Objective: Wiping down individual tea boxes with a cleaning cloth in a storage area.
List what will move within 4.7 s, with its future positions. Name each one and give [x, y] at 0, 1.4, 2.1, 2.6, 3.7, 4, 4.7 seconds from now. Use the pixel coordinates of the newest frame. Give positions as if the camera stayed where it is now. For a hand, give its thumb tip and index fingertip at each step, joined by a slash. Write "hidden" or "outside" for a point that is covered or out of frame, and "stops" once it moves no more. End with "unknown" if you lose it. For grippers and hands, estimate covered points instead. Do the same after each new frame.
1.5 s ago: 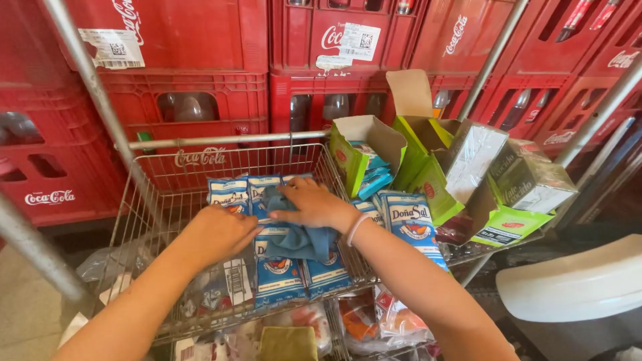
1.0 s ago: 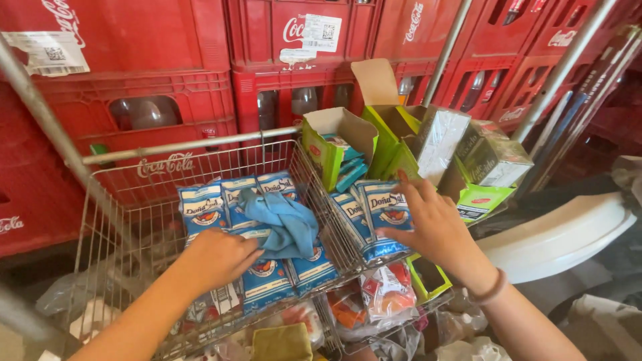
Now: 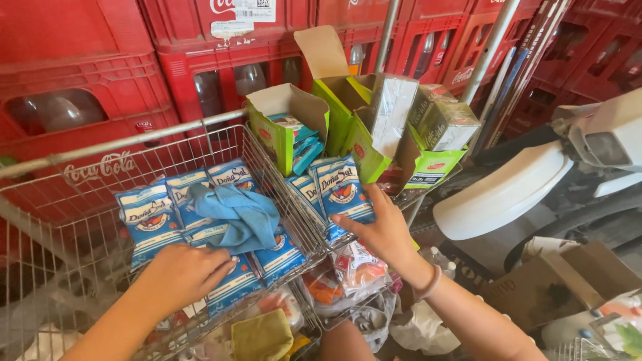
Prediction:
blue cleaning cloth: [238, 215] [238, 215] [191, 198] [116, 250] [138, 277] [160, 231] [211, 254]
blue and white Doña Sal salt packet: [342, 194] [125, 221] [126, 226] [129, 215] [142, 216] [159, 258] [109, 221]
left hand: [231, 267]/[214, 274] [95, 191]/[132, 195] [60, 198]/[126, 195] [71, 194]/[146, 182] [74, 216]/[172, 199] [108, 197]/[184, 188] outside/[100, 174]
right hand: [335, 218]/[355, 193] [152, 218]/[157, 215] [211, 199]/[185, 184] [157, 289]/[114, 270] [150, 267]/[122, 256] [166, 202]/[155, 179] [163, 239]/[173, 220]

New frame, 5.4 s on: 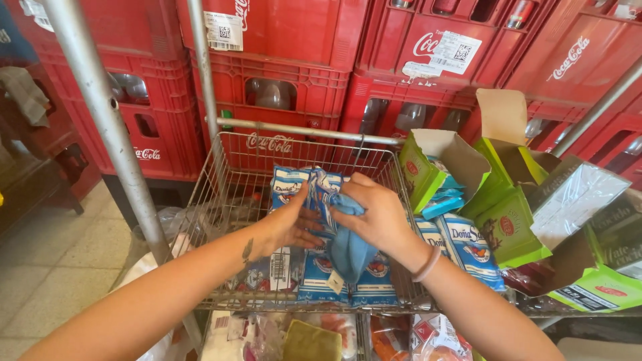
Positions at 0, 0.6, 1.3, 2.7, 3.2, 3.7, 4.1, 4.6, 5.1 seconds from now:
blue cleaning cloth: [350, 241] [332, 254] [353, 217] [341, 212] [315, 232] [341, 214] [333, 204] [308, 251] [337, 216]
blue and white Doña Sal salt packet: [319, 206] [296, 201] [297, 197] [303, 210] [300, 223] [308, 222] [302, 212] [287, 184] [310, 232]
left hand: [304, 180]/[320, 216] [278, 159]/[304, 175] [277, 159]/[306, 166] [292, 163]/[314, 181] [301, 168]/[331, 188] [314, 173]/[334, 194] [280, 163]/[316, 178] [247, 143]/[296, 146] [310, 187]/[329, 201]
right hand: [328, 212]/[343, 204] [319, 207]/[330, 203] [343, 179]/[347, 176] [354, 179]/[353, 154] [307, 224]/[293, 211] [360, 169]/[355, 158] [322, 201]/[315, 187] [303, 261]/[300, 256] [322, 203]/[328, 170]

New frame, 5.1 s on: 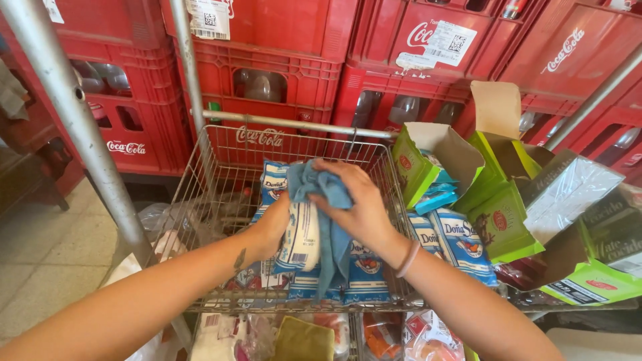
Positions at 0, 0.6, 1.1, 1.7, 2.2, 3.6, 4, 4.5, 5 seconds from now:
blue cleaning cloth: [327, 213] [287, 251] [335, 272] [337, 230] [335, 261] [352, 209] stops
blue and white Doña Sal salt packet: [300, 229] [275, 183] [287, 191] [338, 167] [299, 186] [280, 257] [292, 238] [277, 254] [286, 253]
left hand: [299, 182]/[320, 197] [239, 144]/[277, 145] [246, 148]/[290, 152] [288, 160]/[294, 176] [276, 163]/[288, 173] [293, 224]/[279, 233] [293, 207]/[283, 218] [289, 223]/[276, 232] [294, 221]/[282, 228]
right hand: [311, 199]/[318, 165] [291, 265]/[276, 262] [298, 246]/[306, 180] [338, 171]/[343, 187] [305, 191]/[308, 206] [344, 167]/[356, 173] [344, 168]/[355, 174] [342, 172]/[353, 178] [337, 176]/[349, 179]

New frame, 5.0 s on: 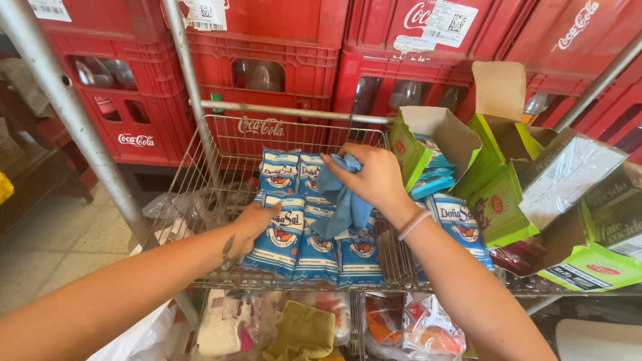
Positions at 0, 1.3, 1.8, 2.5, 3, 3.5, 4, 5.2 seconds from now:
blue cleaning cloth: [343, 197] [343, 198] [344, 209] [353, 219] stops
blue and white Doña Sal salt packet: [278, 236] [270, 255] stops
blue and white Doña Sal salt packet: [460, 230] [460, 230] [460, 230] [460, 230] [461, 222] [466, 227] [457, 222] [287, 185]
left hand: [289, 206]/[279, 214] [268, 189]/[254, 189] [307, 165]/[301, 166] [311, 215]/[306, 216] [321, 229]/[310, 225] [323, 232]/[318, 227] [321, 231]/[318, 226] [277, 145]/[290, 169]
right hand: [326, 160]/[339, 163] [325, 162]/[340, 164] [326, 181]/[338, 173] [373, 185]/[377, 165] [459, 268]/[456, 232] [477, 271]/[457, 238] [478, 251]/[458, 231] [289, 227]/[271, 216]

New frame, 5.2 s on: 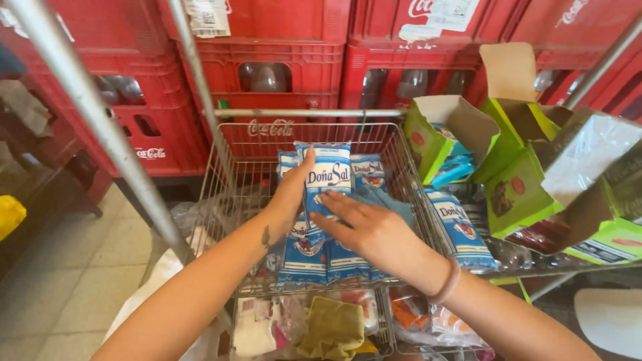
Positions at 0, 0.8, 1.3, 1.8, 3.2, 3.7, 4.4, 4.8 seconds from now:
blue cleaning cloth: [386, 207] [369, 206] [300, 199] [315, 175] [341, 171] [357, 152] [324, 221] [344, 162]
blue and white Doña Sal salt packet: [328, 188] [290, 169] [308, 167] [323, 194] [338, 217] [332, 200] [294, 164] [328, 203]
left hand: [310, 148]/[319, 169] [258, 138]/[287, 152] [284, 141]/[310, 149] [312, 144]/[337, 162] [313, 157]/[332, 175] [315, 152]/[336, 171] [248, 136]/[278, 142] [316, 151]/[333, 173]
right hand: [335, 228]/[317, 219] [371, 197]/[349, 188] [319, 211]/[302, 206] [320, 195]/[305, 179] [349, 173]/[333, 151] [367, 151]/[357, 130] [329, 220]/[314, 209] [356, 166]/[345, 140]

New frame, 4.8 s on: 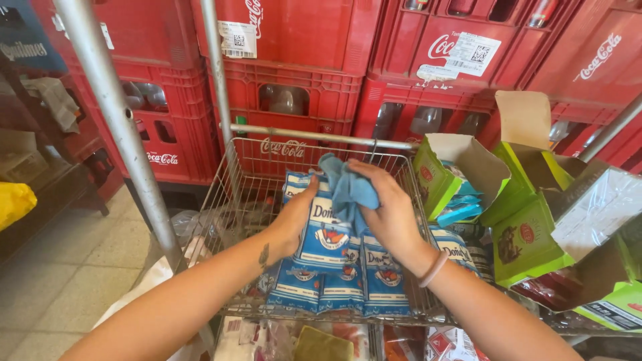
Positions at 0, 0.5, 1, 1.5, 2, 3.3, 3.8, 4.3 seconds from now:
blue cleaning cloth: [347, 189] [318, 233] [340, 246] [344, 263] [358, 249] [309, 221] [345, 221] [348, 210]
blue and white Doña Sal salt packet: [326, 229] [327, 208] [301, 188] [312, 192] [329, 196] [304, 174] [321, 219] [321, 211]
left hand: [320, 175]/[336, 199] [299, 181]/[321, 200] [262, 152]/[295, 165] [280, 156]/[309, 170] [340, 179]/[324, 201] [289, 158]/[319, 169] [317, 177]/[342, 192] [314, 170]/[338, 184]
right hand: [358, 194]/[350, 167] [322, 244]/[306, 236] [327, 217]/[345, 192] [309, 229]/[333, 234] [350, 221]/[356, 210] [306, 265]/[293, 225] [347, 202]/[333, 178] [363, 196]/[350, 174]

